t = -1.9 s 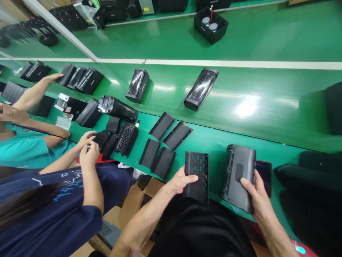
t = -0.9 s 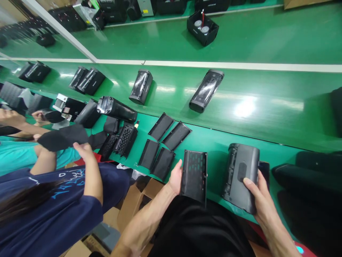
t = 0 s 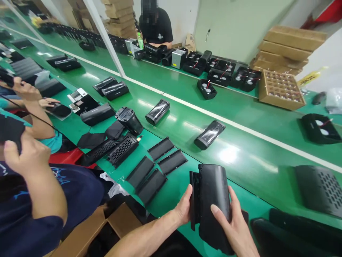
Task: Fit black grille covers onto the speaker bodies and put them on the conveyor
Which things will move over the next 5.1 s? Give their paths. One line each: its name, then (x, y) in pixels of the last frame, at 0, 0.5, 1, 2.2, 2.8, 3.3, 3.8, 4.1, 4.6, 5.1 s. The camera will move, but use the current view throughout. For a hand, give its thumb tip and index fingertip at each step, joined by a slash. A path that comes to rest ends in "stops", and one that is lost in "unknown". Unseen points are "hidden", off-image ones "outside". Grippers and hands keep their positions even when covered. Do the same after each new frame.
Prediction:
black perforated grille cover: (195, 200) (197, 202) hidden (201, 206) (183, 235) outside (188, 242) (189, 237) (189, 229) (190, 228)
black speaker body: (215, 206) (212, 203) (210, 197) (201, 203) (191, 226) (191, 246) (188, 236) (188, 235) (188, 230) (188, 229)
left hand: (190, 183)/(213, 195) (192, 182)/(206, 186) (194, 180)/(197, 177) (189, 199)/(190, 199) (199, 216)/(197, 197) (186, 238)/(187, 203) unknown
right hand: (214, 201)/(229, 186) (205, 199)/(222, 183) (210, 208)/(225, 188) (237, 248)/(235, 216) outside/(214, 219) outside/(230, 249) (227, 242)/(217, 231) (223, 238)/(215, 237) (219, 239)/(213, 235) (220, 248)/(213, 234)

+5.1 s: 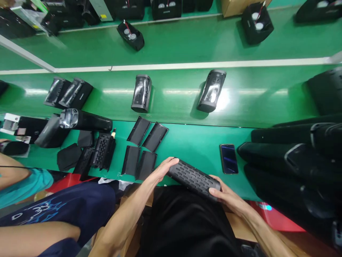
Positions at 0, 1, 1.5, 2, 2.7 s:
black perforated grille cover: (193, 178) (195, 84) stops
black speaker body: (193, 179) (194, 86) stops
black perforated grille cover: (155, 136) (155, 136) (155, 136) (161, 139) (181, 157)
black speaker body: (212, 91) (212, 89) (220, 89) (221, 110) (222, 149)
right hand: (210, 186)/(207, 177) (199, 107)/(213, 103) (207, 105)/(229, 101) unknown

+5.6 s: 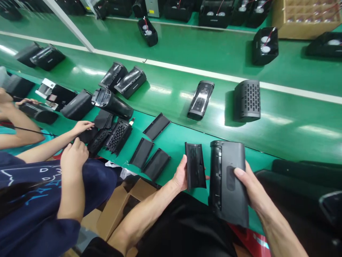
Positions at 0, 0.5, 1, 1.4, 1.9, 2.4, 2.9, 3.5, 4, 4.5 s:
black perforated grille cover: (196, 166) (198, 168) (199, 169) (201, 173) (201, 173) (199, 162) hidden hidden (201, 208) (199, 199)
black speaker body: hidden hidden (223, 178) (220, 175) (215, 175) (216, 173) (211, 159) (207, 202) (206, 197) (201, 193)
left hand: (183, 155)/(202, 163) (187, 156)/(208, 164) (193, 159)/(209, 166) (201, 165)/(208, 159) (204, 164)/(208, 158) (205, 161)/(210, 156) (197, 150)/(199, 149) (184, 189)/(184, 167) (189, 186)/(184, 167) (188, 175)/(183, 176)

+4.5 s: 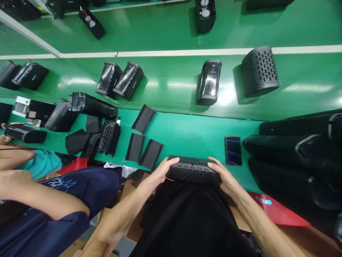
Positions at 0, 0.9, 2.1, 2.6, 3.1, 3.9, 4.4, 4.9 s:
black perforated grille cover: (193, 176) (191, 179) (197, 178) (195, 173) (197, 170) (195, 167) (195, 167) (194, 157)
black speaker body: (193, 171) (197, 166) (198, 169) (195, 171) (197, 168) (195, 167) (198, 158) (197, 150)
left hand: (179, 158)/(176, 160) (187, 164)/(185, 143) (180, 165)/(176, 154) unknown
right hand: (207, 162)/(207, 157) (209, 189)/(205, 152) (212, 177)/(215, 164) (208, 166)/(210, 165) (210, 166)/(210, 164) (208, 162)/(208, 166) (209, 170)/(215, 157) (204, 167)/(210, 150)

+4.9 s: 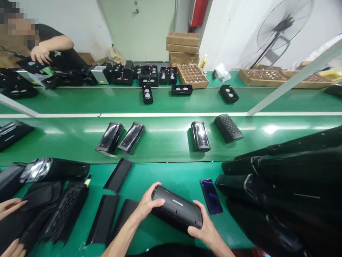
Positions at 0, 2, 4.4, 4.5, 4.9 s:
black perforated grille cover: (174, 220) (211, 129) stops
black speaker body: (177, 208) (209, 131) stops
black speaker body: (200, 136) (200, 192) hidden hidden outside
left hand: (161, 201)/(161, 185) (158, 197)/(160, 191) outside outside outside
right hand: (189, 229)/(193, 202) (209, 201)/(213, 189) unknown

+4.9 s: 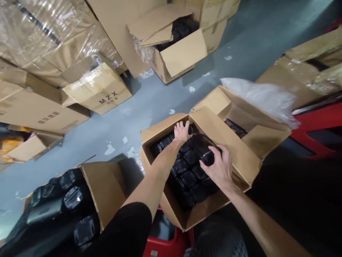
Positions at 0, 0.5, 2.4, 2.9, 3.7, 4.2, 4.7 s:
black speaker body: (204, 150) (195, 147) hidden hidden hidden hidden hidden
right hand: (203, 158)/(208, 147) (193, 149)/(197, 140) outside unknown

